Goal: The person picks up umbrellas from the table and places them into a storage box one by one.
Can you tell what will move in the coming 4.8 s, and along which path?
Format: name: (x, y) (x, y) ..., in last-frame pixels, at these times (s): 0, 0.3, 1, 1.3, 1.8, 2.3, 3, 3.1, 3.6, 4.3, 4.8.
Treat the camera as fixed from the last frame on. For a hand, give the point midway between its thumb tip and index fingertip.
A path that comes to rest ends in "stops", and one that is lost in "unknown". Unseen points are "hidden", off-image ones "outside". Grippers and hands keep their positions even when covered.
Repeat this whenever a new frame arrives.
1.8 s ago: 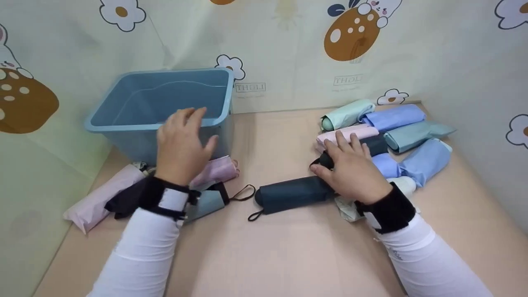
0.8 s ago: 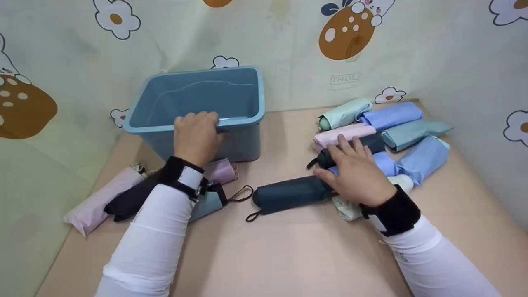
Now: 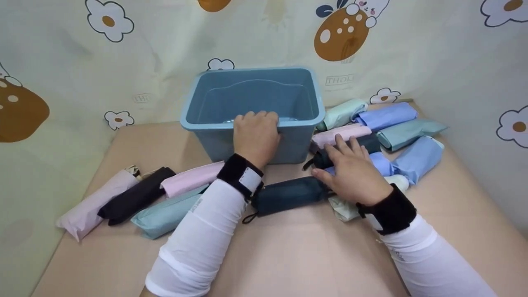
white folded umbrella: (355, 207) (355, 207) (355, 207) (355, 207) (362, 199) (350, 167) (299, 66) (297, 70) (284, 87) (284, 109) (286, 115)
left hand: (274, 133) (281, 134) (229, 140) (233, 141) stops

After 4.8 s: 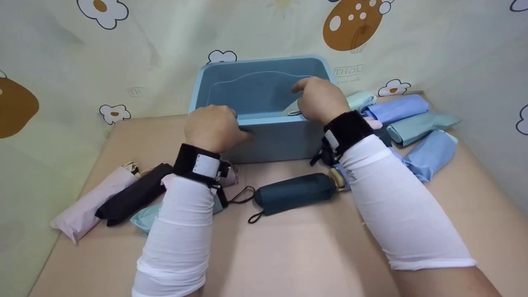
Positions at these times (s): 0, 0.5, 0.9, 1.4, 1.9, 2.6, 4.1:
right hand: (296, 97) (295, 101) (296, 100) (296, 101) (296, 93) (317, 102) (333, 160)

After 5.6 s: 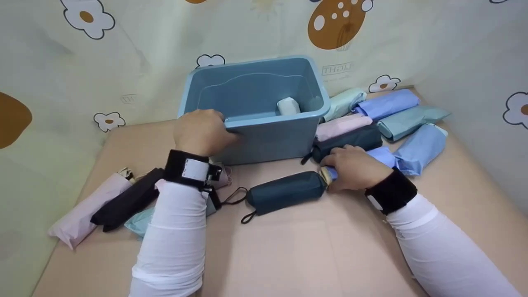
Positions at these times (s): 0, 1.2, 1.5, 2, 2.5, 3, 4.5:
right hand: (323, 182) (326, 178) (325, 178) (326, 176) (323, 175) (322, 173) (332, 140)

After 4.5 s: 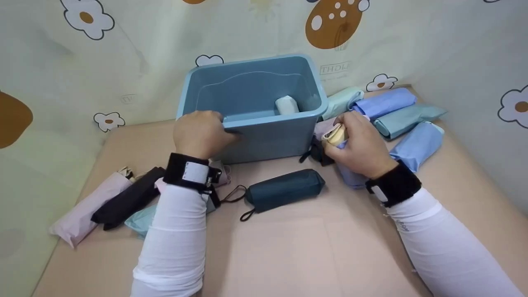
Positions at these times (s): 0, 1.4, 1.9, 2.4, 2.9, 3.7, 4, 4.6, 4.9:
periwinkle umbrella with gold handle: (348, 161) (336, 148) (335, 146) (332, 147) (327, 151) (328, 146) (331, 139) (339, 119) (343, 113)
right hand: (330, 138) (344, 128) (346, 126) (342, 128) (335, 132) (339, 130) (348, 125) (370, 103) (378, 94)

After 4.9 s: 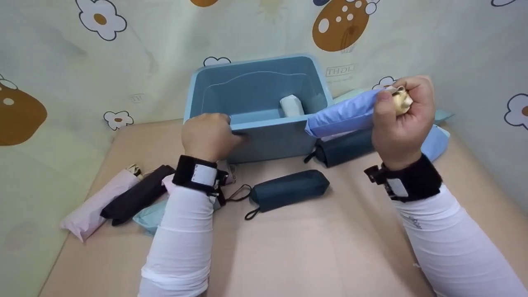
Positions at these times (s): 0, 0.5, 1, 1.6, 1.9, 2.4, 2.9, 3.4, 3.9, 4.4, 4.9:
periwinkle umbrella with gold handle: (349, 115) (339, 97) (306, 104) (301, 107) (297, 107) (287, 111) (286, 107) (285, 109) (283, 111) hidden hidden
right hand: (384, 96) (368, 84) (320, 102) (312, 109) (302, 107) (286, 105) (288, 99) (288, 103) (286, 107) (295, 109) (290, 108)

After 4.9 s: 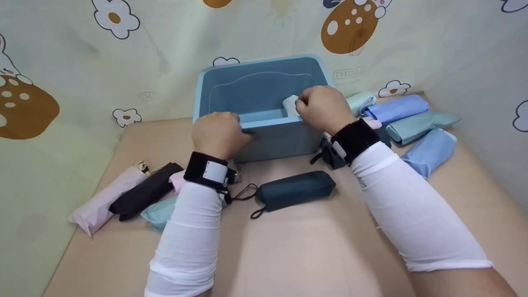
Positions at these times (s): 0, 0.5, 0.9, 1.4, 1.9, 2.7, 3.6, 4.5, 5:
dark green folded umbrella: (333, 156) (333, 156) (333, 156) (350, 151) (352, 159) (324, 144) (302, 104) (285, 98) (288, 100)
right hand: (297, 109) (311, 102) (330, 147) (348, 156) (339, 161) (333, 125) (343, 82) (323, 86) (318, 94)

